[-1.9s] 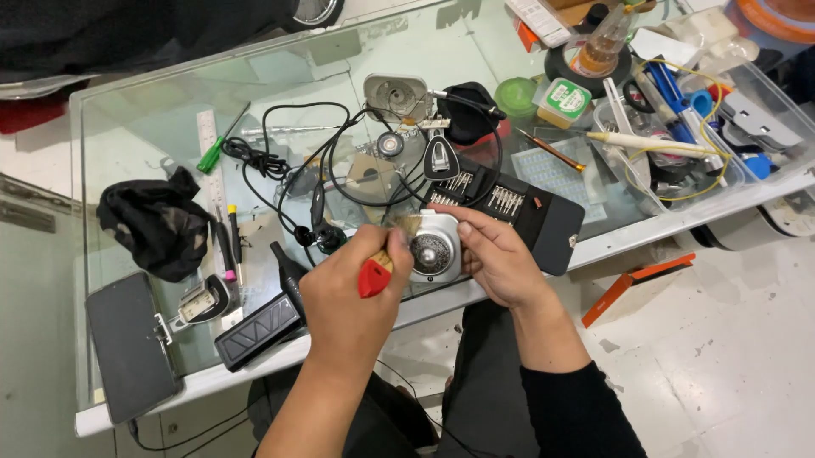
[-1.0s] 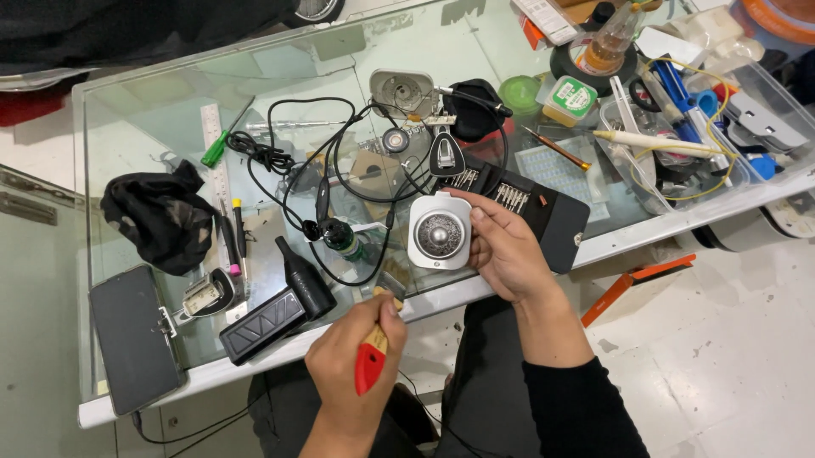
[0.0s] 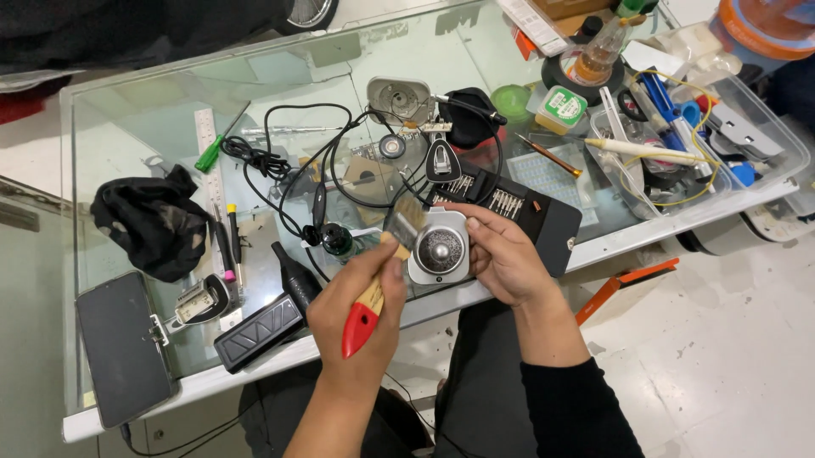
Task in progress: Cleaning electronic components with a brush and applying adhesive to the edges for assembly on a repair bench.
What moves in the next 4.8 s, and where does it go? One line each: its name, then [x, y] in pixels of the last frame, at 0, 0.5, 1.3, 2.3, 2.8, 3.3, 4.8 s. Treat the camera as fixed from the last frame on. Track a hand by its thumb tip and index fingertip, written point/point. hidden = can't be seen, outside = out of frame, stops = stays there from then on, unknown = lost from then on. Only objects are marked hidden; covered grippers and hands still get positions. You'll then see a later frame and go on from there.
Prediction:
red-tipped wooden paintbrush: [385, 270] [380, 279] [410, 260] [428, 308] [431, 322] [414, 313] [390, 306]
left hand: [395, 265]/[394, 247] [394, 260]/[399, 257] [420, 244]/[427, 245] [443, 293]/[433, 310] [442, 301]/[433, 320] [430, 302]/[429, 287] [396, 291]/[398, 317]

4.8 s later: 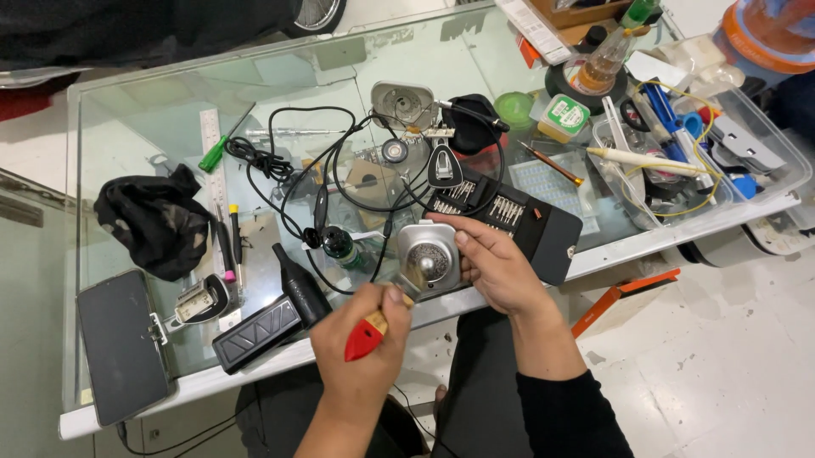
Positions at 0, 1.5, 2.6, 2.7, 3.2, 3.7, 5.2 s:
red-tipped wooden paintbrush: [388, 309] [373, 313] [394, 316] [408, 329] [423, 275] [429, 326] [430, 286]
left hand: [395, 294]/[396, 320] [385, 295]/[397, 299] [410, 298]/[413, 300] [425, 313]/[428, 316] [442, 263]/[443, 264] [441, 311]/[441, 321] [448, 270]/[448, 277]
right hand: [455, 233]/[430, 220] [462, 231]/[437, 219] [471, 231]/[450, 215] [470, 231]/[450, 214] [467, 232]/[447, 214] stops

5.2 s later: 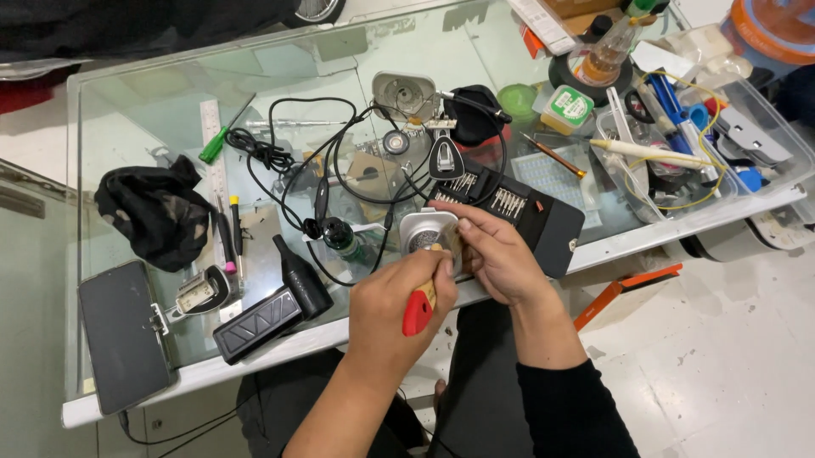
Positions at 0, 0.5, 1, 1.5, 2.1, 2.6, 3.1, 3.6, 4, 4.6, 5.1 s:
red-tipped wooden paintbrush: [430, 277] [406, 254] [378, 242] [389, 308] [431, 317] [378, 330] [387, 292] stops
silver square housing with round grille: [429, 240] [435, 246] [433, 246] [439, 241] [440, 234] [456, 225] [444, 235] [437, 239] [431, 241] [445, 249] [447, 233]
left hand: [449, 262]/[449, 268] [428, 228]/[418, 240] [383, 226]/[388, 236] [401, 290]/[401, 314] [461, 305]/[451, 308] [396, 329]/[394, 312] [417, 350]/[410, 295] [370, 393]/[372, 359] [394, 365]/[397, 333] [389, 307]/[387, 276] [415, 256]/[408, 226]
right hand: [463, 225]/[442, 206] [463, 227]/[441, 208] [466, 225]/[445, 206] [468, 214]/[444, 202] [469, 214]/[447, 196] [486, 205]/[466, 188] [473, 211]/[452, 195] [456, 245]/[423, 203] [434, 264]/[432, 227] [423, 285]/[471, 218] [422, 269]/[474, 207]

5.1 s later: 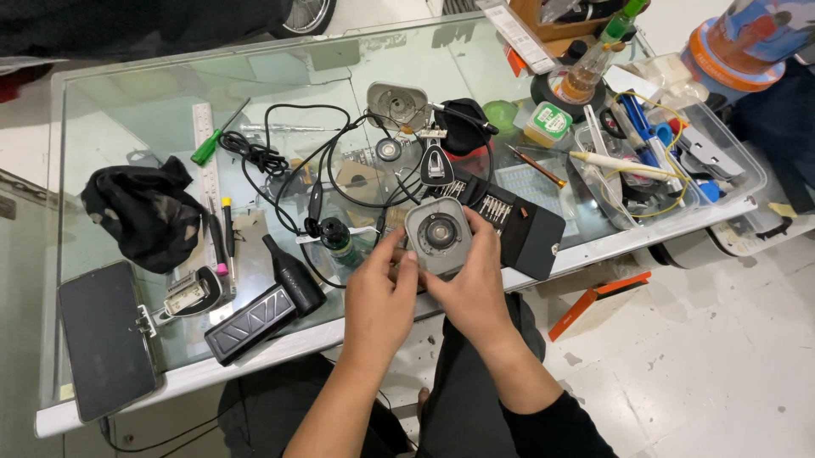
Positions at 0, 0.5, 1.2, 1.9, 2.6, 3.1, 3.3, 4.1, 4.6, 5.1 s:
silver square housing with round grille: [439, 234] [425, 232] [426, 234] [422, 232] [424, 237] [438, 224] [430, 229] [443, 222] [446, 219] [440, 227]
left hand: [409, 256]/[402, 228] [390, 245]/[387, 213] [410, 239]/[395, 218] [397, 249]/[395, 218] [397, 247]/[395, 219] [353, 450]/outside [345, 457]/outside outside [346, 453]/outside [421, 252]/[406, 227]
right hand: [415, 269]/[465, 210] [422, 277]/[462, 212] [426, 272]/[450, 237] [422, 271]/[438, 228] [418, 273]/[455, 198] [435, 255]/[475, 190] [426, 258]/[465, 190] [446, 242]/[467, 180] [449, 246]/[456, 172] [443, 275]/[471, 169]

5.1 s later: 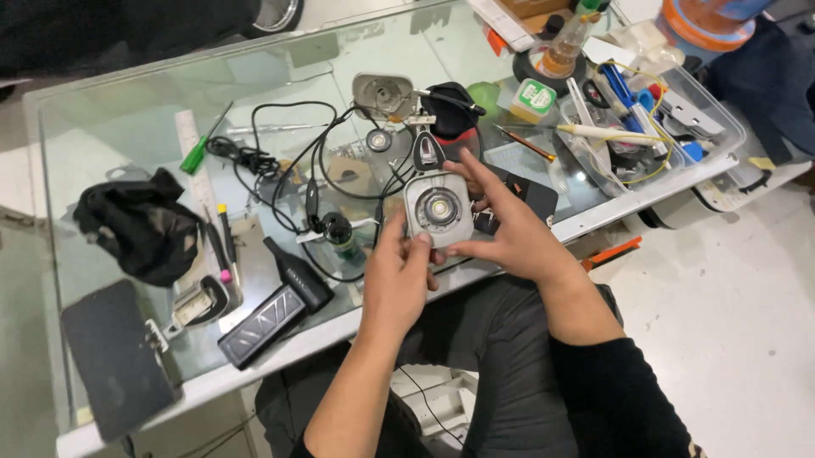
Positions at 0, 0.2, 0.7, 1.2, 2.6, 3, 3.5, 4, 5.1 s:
red-tipped wooden paintbrush: [386, 254] [386, 254] [386, 254] [386, 254] [386, 254] [386, 254] [386, 254] [386, 254] [416, 251]
silver square housing with round grille: [438, 210] [432, 205] [437, 206] [432, 210] [418, 203] [424, 205] [432, 209] stops
left hand: [422, 237]/[404, 214] [416, 235]/[401, 205] [423, 232]/[405, 195] [418, 237]/[398, 199] [412, 234]/[391, 202] [411, 237]/[392, 204] [423, 239]/[396, 198] [394, 293]/[404, 294] [427, 264]/[422, 234]
right hand: [445, 257]/[464, 150] [443, 247]/[460, 147] [454, 194]/[457, 195] [444, 197]/[450, 200] [423, 220]/[431, 194] [476, 168]/[445, 180] [469, 186]/[426, 197] [472, 191]/[427, 193] [458, 198]/[434, 183]

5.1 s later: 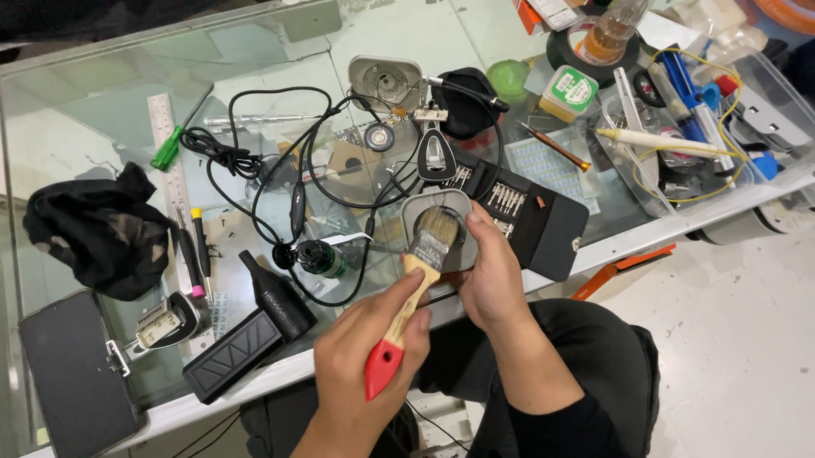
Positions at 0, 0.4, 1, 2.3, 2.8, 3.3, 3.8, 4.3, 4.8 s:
red-tipped wooden paintbrush: [411, 295] [391, 316] [402, 302] [400, 274] [388, 267] [421, 275] [404, 292] [349, 427] outside
silver square housing with round grille: [439, 229] [441, 231] [443, 234] [437, 234] [437, 236] [438, 232] [440, 234] [430, 256] [443, 254]
left hand: [424, 314]/[419, 278] [402, 309]/[405, 299] [410, 302]/[415, 291] [414, 273]/[412, 257] [394, 268]/[396, 252] [431, 276]/[437, 259] [406, 294]/[412, 302] outside/[362, 454] outside
right hand: [470, 216]/[444, 195] [472, 215]/[439, 203] [473, 217]/[439, 204] [467, 218]/[437, 208] [466, 219]/[433, 212] [525, 211]/[439, 204] [513, 207]/[438, 205] [465, 226]/[444, 236] [471, 219]/[472, 241]

